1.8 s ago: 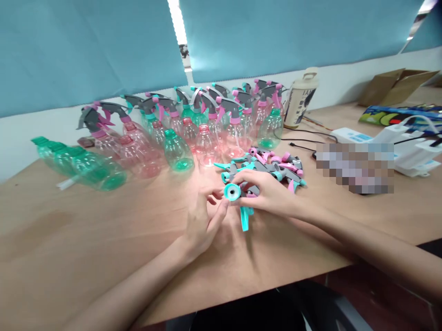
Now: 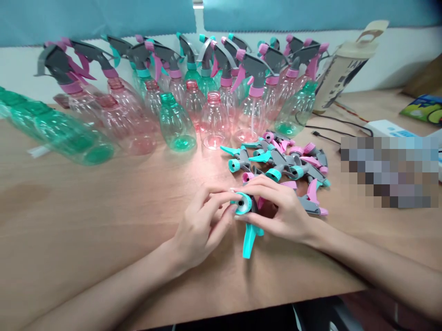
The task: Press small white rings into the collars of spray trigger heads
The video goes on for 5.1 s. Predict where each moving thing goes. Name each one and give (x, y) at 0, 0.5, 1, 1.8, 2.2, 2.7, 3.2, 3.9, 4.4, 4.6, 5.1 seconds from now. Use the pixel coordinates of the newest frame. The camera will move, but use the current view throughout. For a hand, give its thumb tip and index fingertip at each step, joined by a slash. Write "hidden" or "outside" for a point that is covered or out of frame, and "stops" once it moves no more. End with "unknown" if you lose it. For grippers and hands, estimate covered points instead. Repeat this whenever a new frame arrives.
teal and gray spray trigger head: (247, 217) (250, 219) (248, 217) (249, 217) (250, 224) (249, 219) (248, 223) (247, 221) (246, 224) (246, 226) (246, 229)
small white ring: (241, 204) (243, 206) (240, 204) (240, 204) (240, 212) (240, 207) (240, 208) (239, 209) (236, 212) (236, 213) (235, 216)
left hand: (230, 207)/(241, 200) (232, 212)/(248, 206) (229, 207)/(241, 201) (223, 202)/(239, 200) (226, 206)/(244, 207) (226, 205)/(242, 205) (226, 208)/(243, 208) (225, 206)/(241, 207) (223, 202)/(236, 210) (222, 204)/(237, 212) (225, 208)/(234, 215)
right hand: (240, 217)/(235, 198) (242, 218)/(235, 198) (241, 215)/(234, 197) (240, 218)/(231, 202) (239, 225)/(230, 208) (239, 221)/(232, 201) (238, 222)/(230, 205) (238, 222)/(231, 207) (236, 226)/(232, 216) (236, 227)/(232, 216) (235, 230)/(232, 218)

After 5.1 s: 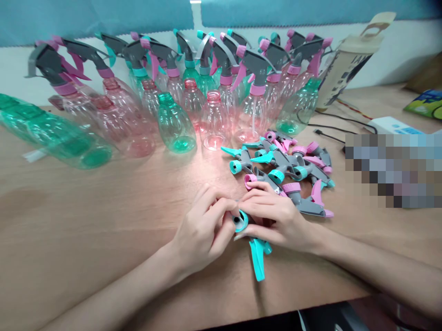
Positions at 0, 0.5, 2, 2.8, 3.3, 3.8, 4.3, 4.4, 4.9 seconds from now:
teal and gray spray trigger head: (250, 234) (252, 233) (251, 219) (250, 228) stops
small white ring: (239, 221) hidden (221, 193) (240, 207) (238, 200) (243, 216) (244, 215) (244, 215) (246, 212)
left hand: (228, 213)/(238, 220) (237, 218)/(242, 219) (223, 185)/(228, 193) (237, 206)/(238, 197) (232, 198)/(242, 201) (240, 212)/(234, 213) (238, 216)/(238, 212) (237, 216)/(239, 213) (238, 216)/(245, 209)
right hand: (239, 236)/(235, 223) (241, 231)/(236, 221) (242, 219)/(239, 201) (242, 230)/(235, 206) (241, 231)/(236, 209) (243, 232)/(236, 210) (244, 229)/(236, 207) (244, 228)/(236, 208) (247, 221)/(239, 204)

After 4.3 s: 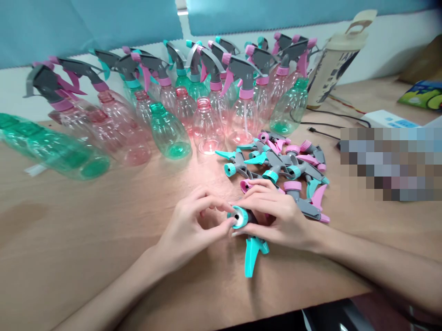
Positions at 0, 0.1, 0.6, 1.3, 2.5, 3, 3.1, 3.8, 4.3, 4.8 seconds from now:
teal and gray spray trigger head: (247, 232) (247, 232) (247, 229) (248, 226) (226, 237) (158, 210) (158, 210) (155, 207) stops
pink and gray spray trigger head: (309, 205) (309, 205) (309, 205) (309, 205) (309, 205) (309, 205) (309, 205) (302, 205) (291, 209) (246, 197)
small white ring: hidden hidden hidden hidden hidden hidden hidden hidden (298, 212) (242, 202)
left hand: (232, 219)/(232, 215) (231, 219)/(233, 216) (231, 220)/(238, 212) (234, 227)/(238, 215) (221, 234)/(216, 216) (140, 212)/(142, 201) (141, 212)/(140, 200) (199, 249)/(209, 243) (264, 217)/(259, 210) (231, 220)/(231, 216)
right hand: (238, 232)/(229, 210) (238, 231)/(230, 211) (241, 224)/(232, 207) (242, 221)/(232, 203) (216, 251)/(214, 223) (274, 194)/(300, 200) (275, 195)/(305, 203) (276, 199)/(300, 198) (297, 230)/(287, 211) (247, 209)/(238, 198)

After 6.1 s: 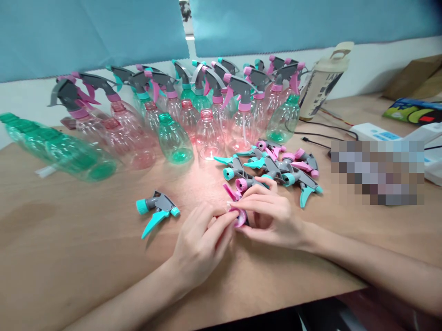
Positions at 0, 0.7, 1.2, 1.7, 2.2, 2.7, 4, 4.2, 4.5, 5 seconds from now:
small white ring: (239, 218) (236, 217) (238, 217) (237, 217) (237, 222) (235, 222) (229, 210) (226, 208) (231, 211) (241, 218)
left hand: (230, 223)/(238, 214) (228, 218)/(234, 215) (227, 219)/(238, 214) (227, 218)/(236, 216) (228, 222)/(233, 223) (230, 223)/(232, 226) (225, 218)/(234, 208) (221, 213)/(231, 210) (223, 215)/(231, 215) (231, 227)/(244, 223)
right hand: (239, 224)/(232, 208) (237, 222)/(229, 208) (239, 222)/(231, 206) (238, 223)/(232, 208) (238, 227)/(230, 214) (237, 227)/(231, 216) (241, 218)/(237, 201) (241, 223)/(237, 205) (241, 225)/(235, 207) (239, 232)/(233, 210)

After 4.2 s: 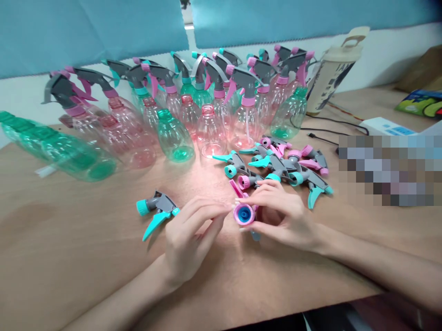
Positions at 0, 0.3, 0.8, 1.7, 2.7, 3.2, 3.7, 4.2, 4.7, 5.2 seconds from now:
small white ring: (230, 211) (236, 215) (246, 222) (245, 220) (244, 221) (247, 220) (243, 220) stops
left hand: (224, 215)/(235, 212) (226, 218)/(236, 219) (235, 230)/(250, 227) (245, 245)/(246, 230) (243, 244)/(244, 230) (258, 263)/(251, 231) (247, 245)/(243, 228) (243, 231)/(240, 215) stops
right hand: (246, 225)/(241, 207) (245, 227)/(239, 209) (243, 236)/(237, 213) (248, 228)/(239, 208) stops

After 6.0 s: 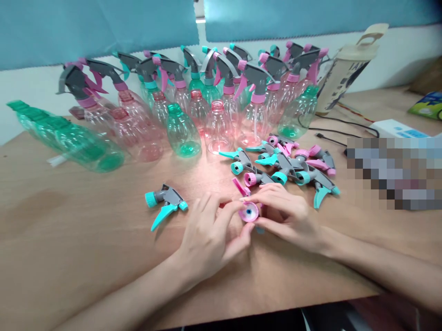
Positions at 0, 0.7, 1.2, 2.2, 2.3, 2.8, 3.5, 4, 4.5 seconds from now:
pink and gray spray trigger head: (251, 210) (205, 194) (180, 189) stops
small white ring: (249, 212) (200, 200) (174, 195) stops
pink and gray spray trigger head: (258, 180) hidden hidden (259, 216) (257, 220) (254, 225) stops
left hand: (246, 223)/(246, 210) (212, 293)/(212, 305) (180, 304)/(176, 320) (231, 210)/(233, 212) (232, 212)/(235, 213) (234, 221)/(246, 210) (229, 220)/(245, 213) stops
right hand: (252, 219)/(244, 202) (198, 212)/(189, 200) (194, 198)/(190, 183) (247, 214)/(246, 196) (245, 221)/(245, 203) (242, 227)/(239, 209) (244, 229)/(237, 210) (245, 231)/(239, 215) (245, 232)/(240, 213)

